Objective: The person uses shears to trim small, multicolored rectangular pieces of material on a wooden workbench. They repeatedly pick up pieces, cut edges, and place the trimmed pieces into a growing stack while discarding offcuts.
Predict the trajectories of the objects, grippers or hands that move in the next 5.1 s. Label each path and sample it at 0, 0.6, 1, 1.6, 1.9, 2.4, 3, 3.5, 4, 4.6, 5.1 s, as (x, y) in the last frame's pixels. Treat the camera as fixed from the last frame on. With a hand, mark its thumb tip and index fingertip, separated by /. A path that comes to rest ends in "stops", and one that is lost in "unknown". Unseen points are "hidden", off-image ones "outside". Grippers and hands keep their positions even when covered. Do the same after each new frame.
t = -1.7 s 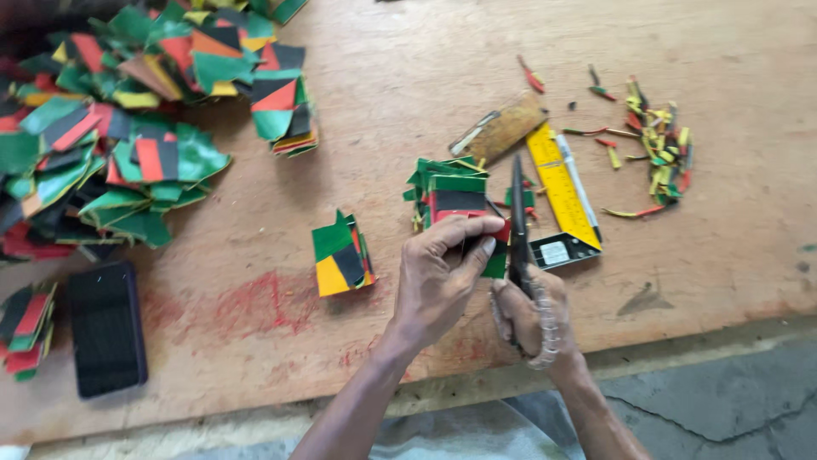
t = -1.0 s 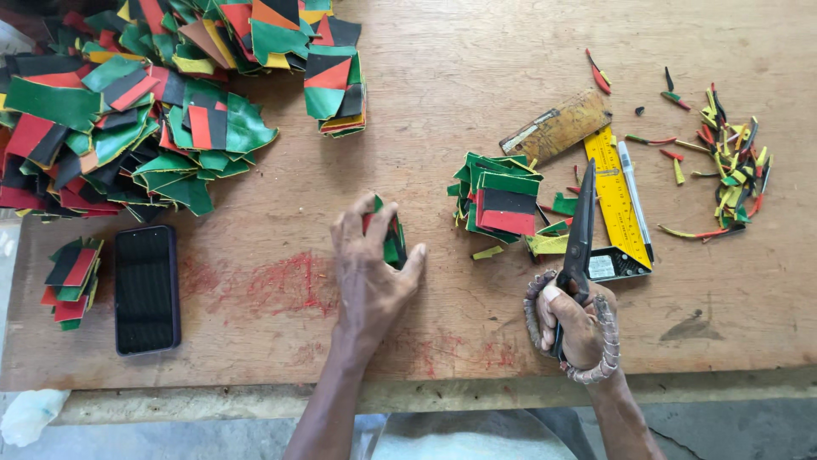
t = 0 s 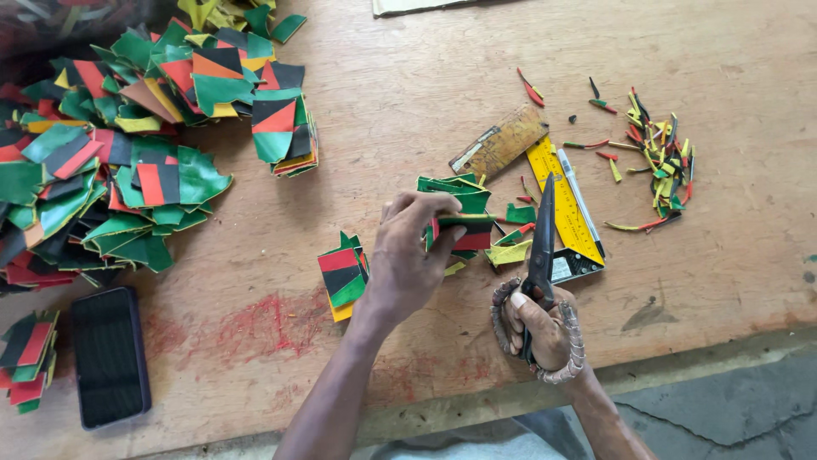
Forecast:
black shears with wrapped handles: (540, 273) (539, 277) (530, 283) (495, 290) (493, 288) (492, 284) (491, 283) (493, 283) (493, 283) (496, 283) (498, 288)
red, black and green striped piece: (462, 225) (455, 239) (429, 208) (446, 202) (445, 200) (444, 198) (446, 199) (448, 199) (449, 199) (452, 201) (450, 211)
left hand: (464, 234)/(457, 209) (458, 261)/(453, 222) (450, 219)/(440, 189) (465, 217)/(451, 179) (465, 214)/(451, 176) (464, 212)/(452, 174) (465, 213)/(453, 175) (468, 213)/(455, 174) (468, 214)/(456, 175) (470, 215)/(459, 177) (470, 219)/(459, 185)
right hand: (516, 295)/(505, 307) (518, 296)/(512, 314) (502, 300)/(507, 320) (478, 320)/(480, 321) (474, 317)/(479, 317) (475, 311)/(480, 315) (477, 312)/(481, 318) (475, 309)/(480, 316) (477, 309)/(485, 318) (480, 304)/(487, 323) (480, 319)/(484, 326)

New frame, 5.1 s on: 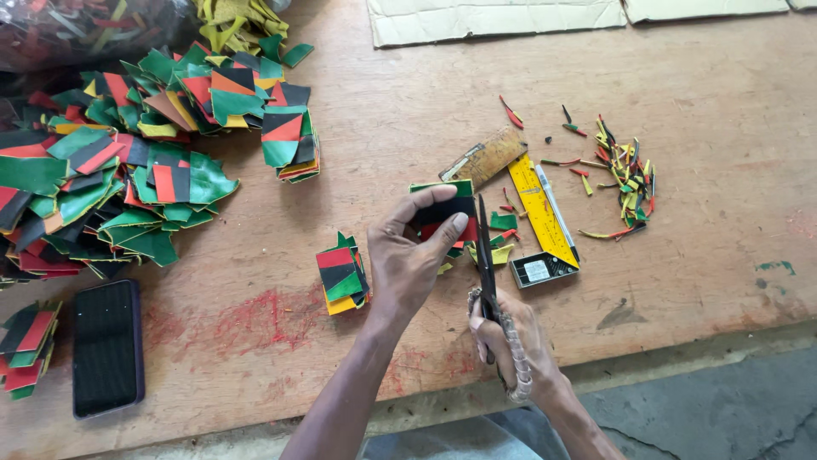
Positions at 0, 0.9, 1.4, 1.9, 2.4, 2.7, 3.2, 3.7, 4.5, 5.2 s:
black shears with wrapped handles: (489, 286) (491, 279) (493, 276) (501, 273) (509, 275) (514, 285) (507, 287) (485, 289) (483, 285) (482, 283)
red, black and green striped piece: (444, 211) (457, 227) (461, 228) (472, 238) (464, 246) (474, 231) (442, 207) (439, 202) stops
left hand: (463, 217)/(452, 188) (477, 237)/(469, 206) (481, 240)/(474, 211) (494, 248)/(488, 216) (471, 244)/(457, 208) (449, 228)/(441, 222) (457, 224)/(450, 202) (458, 216)/(445, 182) stops
right hand: (473, 316)/(477, 323) (475, 303)/(476, 314) (475, 300)/(477, 312) (484, 296)/(483, 308) (487, 301)/(490, 310) (491, 314)/(490, 328) (490, 320)/(493, 322) (473, 318)/(477, 323) (472, 312)/(471, 316) (465, 306)/(472, 317)

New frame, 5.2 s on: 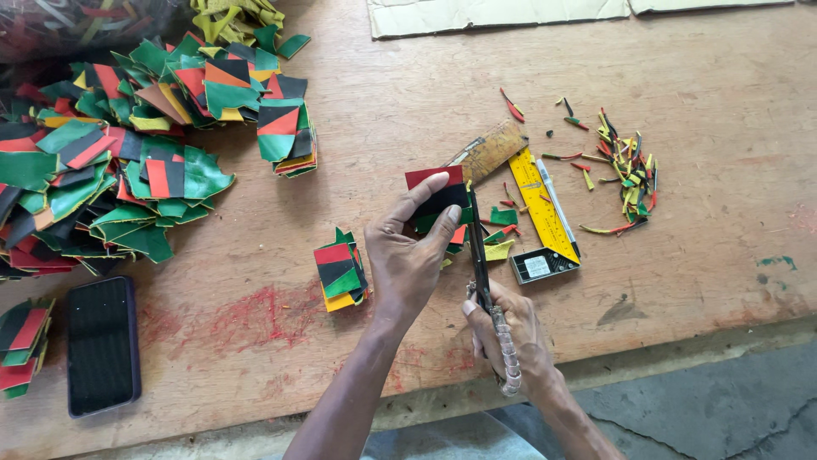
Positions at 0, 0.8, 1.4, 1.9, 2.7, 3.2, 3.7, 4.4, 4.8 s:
black shears with wrapped handles: (481, 280) (484, 281) (484, 278) (485, 280) (486, 279) (488, 275) (487, 276) (499, 276) (509, 282)
red, black and green striped piece: (437, 198) (440, 197) (442, 198) (442, 201) (444, 215) (450, 218) (451, 221) (468, 236) (407, 269)
left hand: (458, 211)/(445, 175) (461, 212)/(448, 175) (463, 213)/(450, 176) (464, 215)/(453, 180) (466, 229)/(455, 193) (471, 233)/(463, 194) (473, 237)/(462, 195) (484, 255)/(479, 213) (419, 267)/(412, 231)
right hand: (464, 303)/(471, 315) (468, 300)/(472, 312) (467, 303)/(472, 306) (468, 297)/(472, 311) (469, 313)/(473, 310) (471, 302)/(472, 307) (474, 302)/(473, 313) (481, 297)/(483, 313) (493, 310)/(495, 328)

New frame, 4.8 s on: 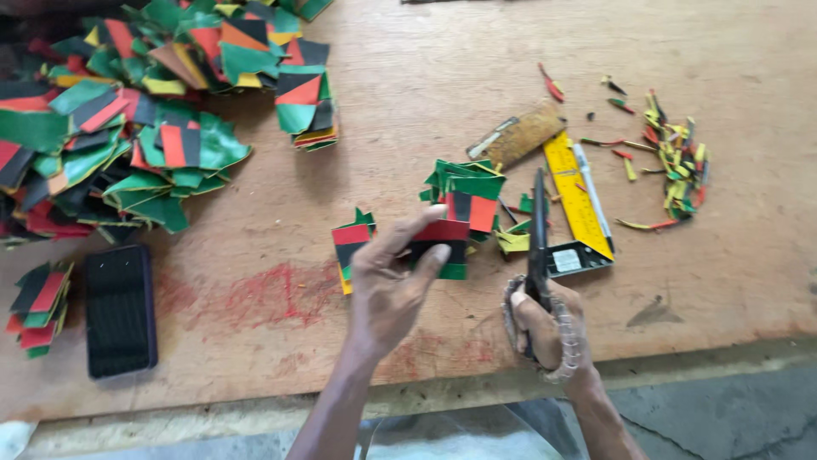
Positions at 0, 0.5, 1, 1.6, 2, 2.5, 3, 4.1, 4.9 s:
black shears with wrapped handles: (537, 268) (545, 267) (540, 269) (538, 269) (540, 281) (529, 298) (515, 298) (503, 278) (503, 278)
red, black and green striped piece: (437, 249) (353, 251) stops
green and orange piece with black wedge: (471, 206) (471, 206) (471, 206) (475, 192) (478, 220) (453, 248) (460, 231) (471, 226) (469, 227)
left hand: (446, 248)/(441, 209) (364, 255)/(351, 222) (462, 218)/(449, 179) (471, 204)/(462, 186) (481, 220)/(473, 196) (457, 250)/(443, 215) (473, 235)/(467, 195) (487, 230)/(483, 190) (485, 231)/(483, 192)
right hand: (518, 296)/(518, 314) (525, 293)/(522, 309) (520, 292)/(516, 305) (516, 292)/(520, 308) (516, 309)/(524, 324) (510, 322)/(519, 342) (499, 322)/(499, 328) (487, 301)/(489, 307) (488, 298)/(492, 309)

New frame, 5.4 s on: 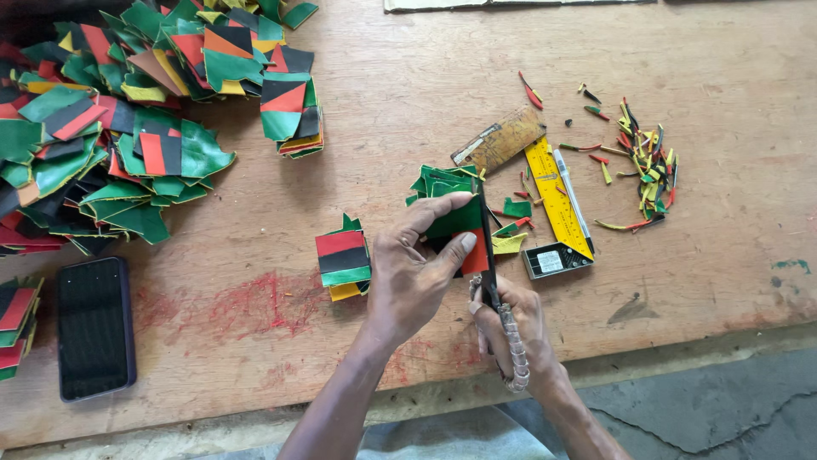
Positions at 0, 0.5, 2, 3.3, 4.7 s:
green and orange piece with black wedge: (457, 234) (464, 240) (450, 206) stops
left hand: (472, 239)/(467, 196) (482, 245)/(478, 202) (465, 216)/(454, 188) stops

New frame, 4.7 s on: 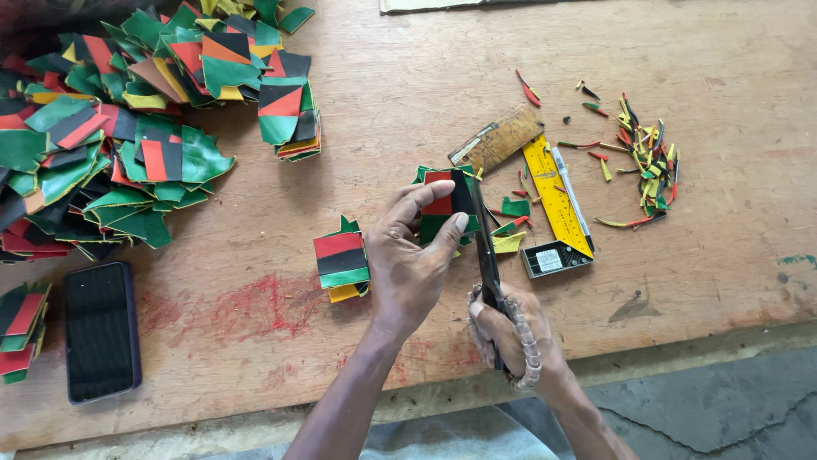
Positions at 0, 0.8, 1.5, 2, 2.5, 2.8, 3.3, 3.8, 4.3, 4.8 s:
black shears with wrapped handles: (490, 277) (509, 282) (507, 282) (519, 275) (509, 288) (506, 287) (505, 293) (507, 292) (490, 296) (485, 286)
green and orange piece with black wedge: (447, 204) (391, 209) (358, 241) (335, 263) stops
red and black piece with green top: hidden (449, 217) (449, 217) (453, 222) (439, 223) (436, 224) (421, 265) (412, 272) (442, 254) (449, 239)
left hand: (464, 218)/(452, 186) (389, 212)/(385, 189) (386, 248)/(383, 220) (445, 242)/(437, 198) (416, 212)/(421, 202) (416, 215)/(422, 205) (439, 282)/(417, 244) (429, 282)/(411, 252) (452, 246)/(448, 220) (462, 241)/(458, 208)
right hand: (476, 308)/(479, 322) (491, 312)/(492, 317) (490, 310)/(494, 320) (498, 301)/(505, 320) (490, 316)/(490, 324) (488, 317)/(486, 322) (486, 320)/(484, 327) (491, 318)/(491, 329) (468, 319)/(470, 329) (468, 312)/(470, 315)

